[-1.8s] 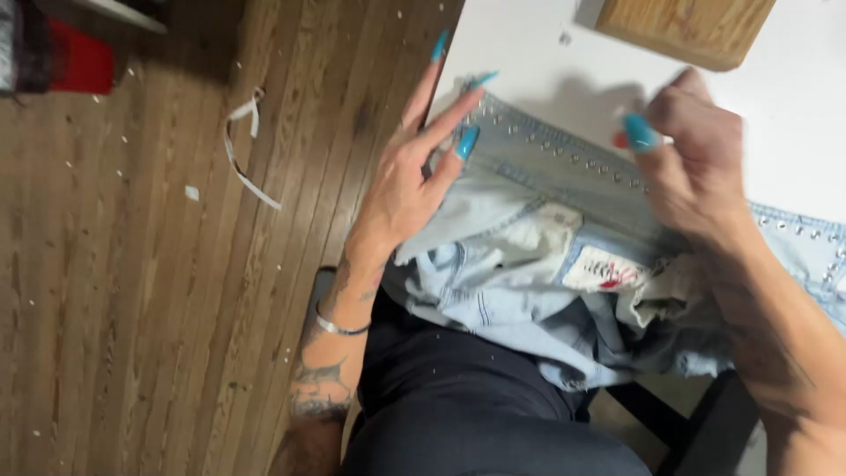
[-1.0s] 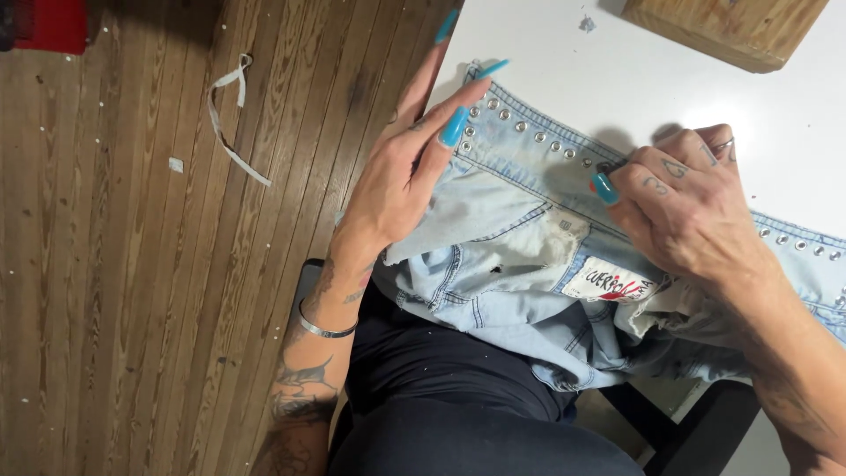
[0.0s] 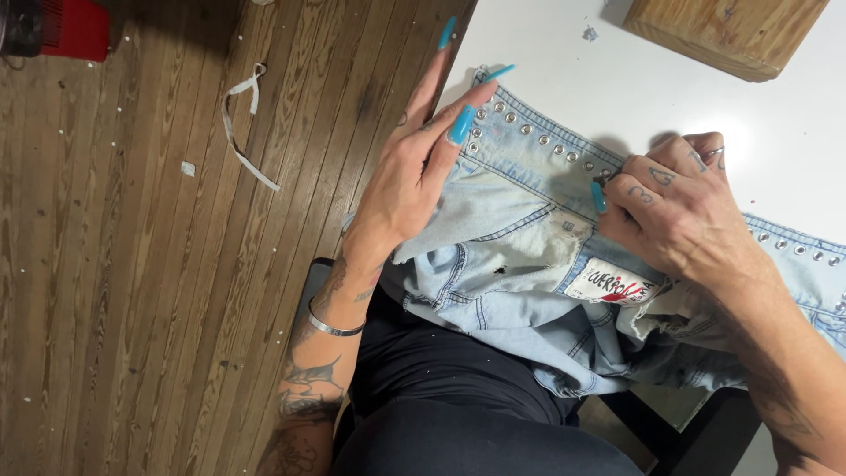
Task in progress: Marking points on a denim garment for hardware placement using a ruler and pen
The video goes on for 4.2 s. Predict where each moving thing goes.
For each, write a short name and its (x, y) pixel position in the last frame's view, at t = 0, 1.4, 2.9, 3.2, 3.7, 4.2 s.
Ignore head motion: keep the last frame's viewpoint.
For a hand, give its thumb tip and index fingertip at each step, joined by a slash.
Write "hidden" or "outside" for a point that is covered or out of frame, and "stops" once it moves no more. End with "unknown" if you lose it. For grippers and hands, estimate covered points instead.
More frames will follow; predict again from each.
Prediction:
small red-tipped lighter: (599, 184) (717, 230) (634, 199) (627, 197) (639, 197) (637, 199)
right hand: (615, 187)/(625, 204) (747, 231)/(729, 249) (644, 219)/(652, 207) (646, 213)/(660, 216) (653, 210)/(665, 227) (647, 216)/(662, 220)

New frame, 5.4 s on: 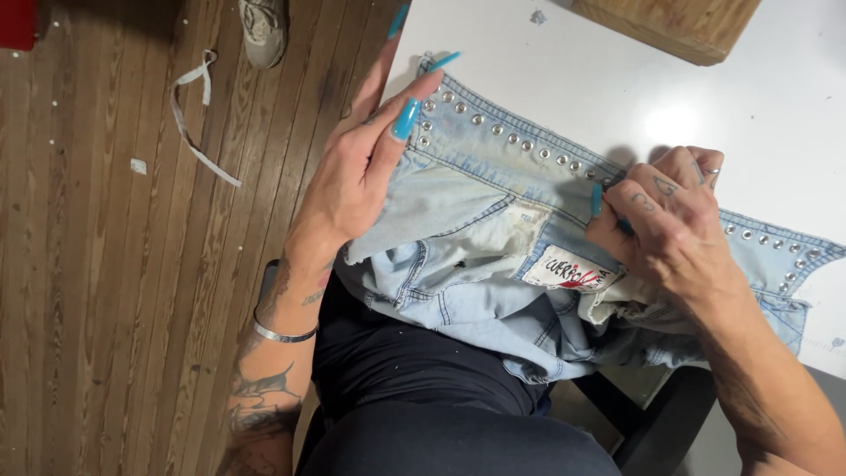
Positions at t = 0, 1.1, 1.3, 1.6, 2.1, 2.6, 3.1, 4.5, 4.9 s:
small red-tipped lighter: hidden (728, 263) (668, 240) hidden hidden hidden hidden hidden hidden
left hand: (401, 122)/(432, 72) (579, 297)/(606, 262) (575, 281)/(609, 261) (578, 274)/(609, 254) (571, 281)/(605, 259) (579, 299)/(616, 282) (572, 291)/(613, 271) (602, 290)/(603, 208) (601, 294)/(605, 210)
right hand: (598, 196)/(623, 215) (752, 260)/(744, 286) (685, 263)/(689, 254) (663, 233)/(664, 230) (641, 224)/(655, 225) (645, 228)/(655, 226) (650, 232)/(658, 227) (638, 225)/(659, 237) (651, 223)/(654, 239)

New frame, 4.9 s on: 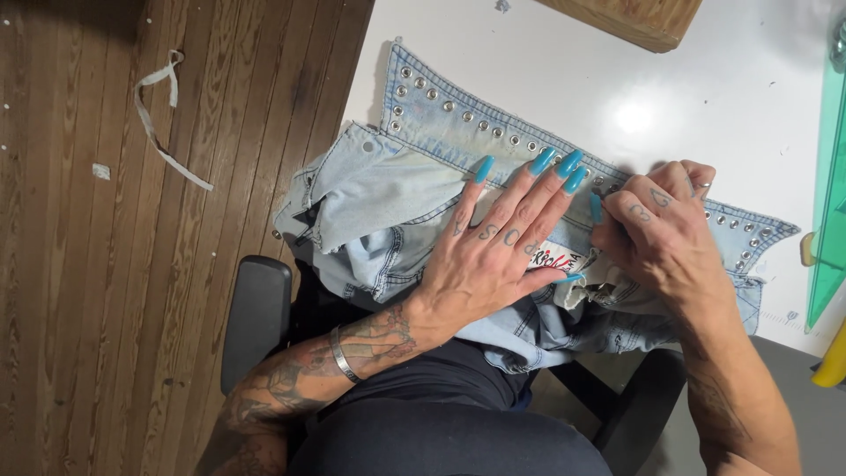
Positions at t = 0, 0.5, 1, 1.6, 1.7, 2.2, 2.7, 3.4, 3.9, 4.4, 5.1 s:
small red-tipped lighter: hidden (711, 230) hidden hidden hidden hidden hidden (768, 242) hidden hidden hidden
left hand: (570, 274)/(570, 189) (601, 325)/(604, 236) (616, 327)/(627, 275) (582, 232)/(574, 161) (583, 232)/(575, 161) (580, 231)/(575, 162) (581, 234)/(574, 160) (588, 262)/(604, 205) (618, 283)/(655, 270) (617, 283)/(648, 266) (631, 284)/(652, 262)
right hand: (614, 203)/(618, 217) (728, 229)/(731, 262) (653, 216)/(667, 228) (643, 218)/(661, 227) (643, 216)/(660, 225) (635, 224)/(653, 227) (635, 216)/(652, 228) (791, 238)/(769, 265) (691, 235)/(699, 246) (677, 233)/(687, 239) (673, 224)/(689, 237)

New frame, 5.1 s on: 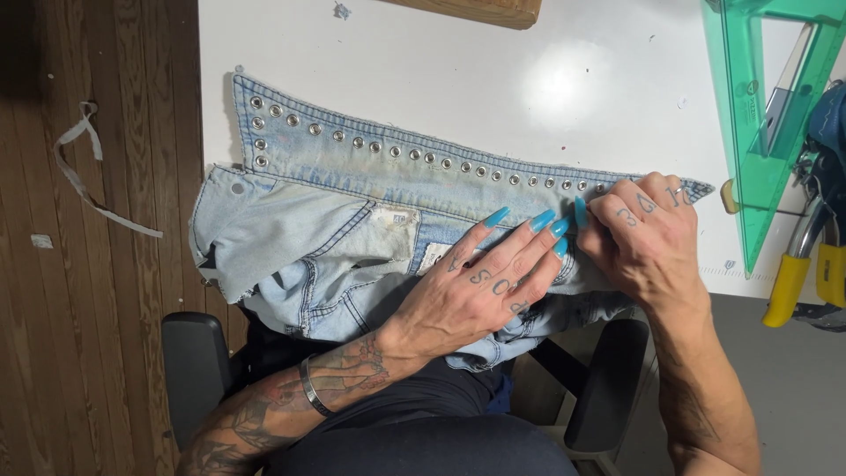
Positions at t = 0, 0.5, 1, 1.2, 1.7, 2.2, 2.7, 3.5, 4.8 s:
small red-tipped lighter: hidden hidden (679, 201) (696, 231) (621, 217) (612, 214) hidden hidden hidden
left hand: (542, 281)/(557, 255) (535, 279)/(552, 260) (552, 304)/(567, 261) (524, 266)/(541, 211) (572, 308)/(599, 259) (576, 304)/(606, 255) (569, 283)/(610, 253) (570, 290)/(608, 254) (616, 284)/(647, 252)
right hand: (586, 203)/(603, 214) (583, 203)/(602, 214) (698, 198)/(676, 209) (723, 227)/(699, 250) (631, 218)/(646, 228) (626, 213)/(642, 225) (621, 215)/(639, 226) (632, 213)/(643, 227) (673, 214)/(681, 240)

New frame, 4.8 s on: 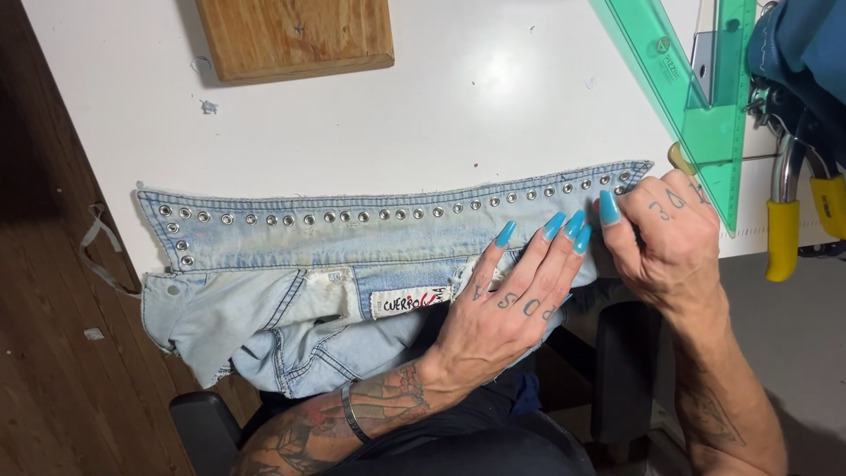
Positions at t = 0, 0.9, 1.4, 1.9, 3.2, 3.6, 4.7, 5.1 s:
small red-tipped lighter: hidden (621, 212) (627, 211) (632, 210) hidden hidden hidden (607, 197)
left hand: (558, 291)/(581, 250) (576, 308)/(603, 275) (565, 317)/(593, 292) (556, 323)/(590, 296) (552, 296)/(582, 262) (550, 295)/(585, 258) (549, 297)/(580, 262) (543, 300)/(568, 271)
right hand: (607, 200)/(627, 223) (637, 206)/(648, 228) unknown

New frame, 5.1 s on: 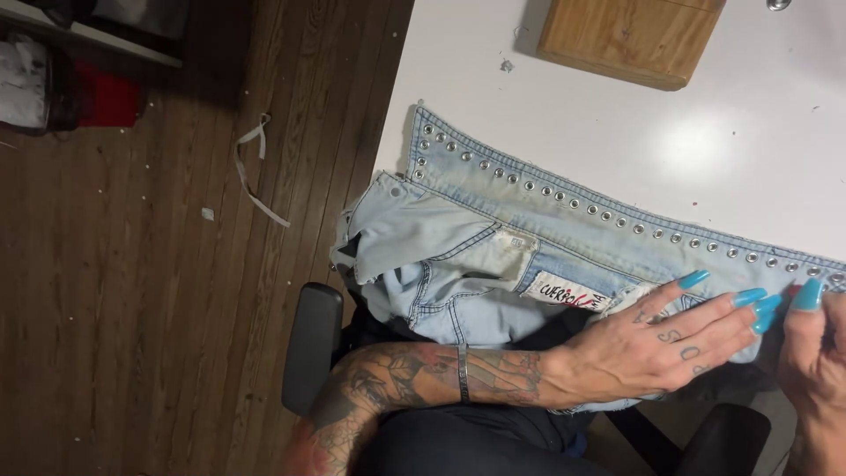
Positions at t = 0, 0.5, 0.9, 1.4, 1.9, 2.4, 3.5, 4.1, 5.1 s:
small red-tipped lighter: (792, 291) hidden hidden hidden outside (823, 278) hidden outside (797, 283)
left hand: (711, 348)/(757, 330) (488, 182)/(486, 107) (492, 201)/(471, 116) (737, 341)/(800, 332) (737, 329)/(793, 314) (729, 328)/(786, 314) (738, 351)/(805, 314) (706, 284)/(826, 249) (649, 229)/(812, 260)
right hand: (808, 290)/(790, 327) (813, 290)/(828, 343) (845, 295)/outside outside outside/(836, 309) (844, 277)/(833, 316) outside/(841, 323) outside (815, 286)/(784, 324)

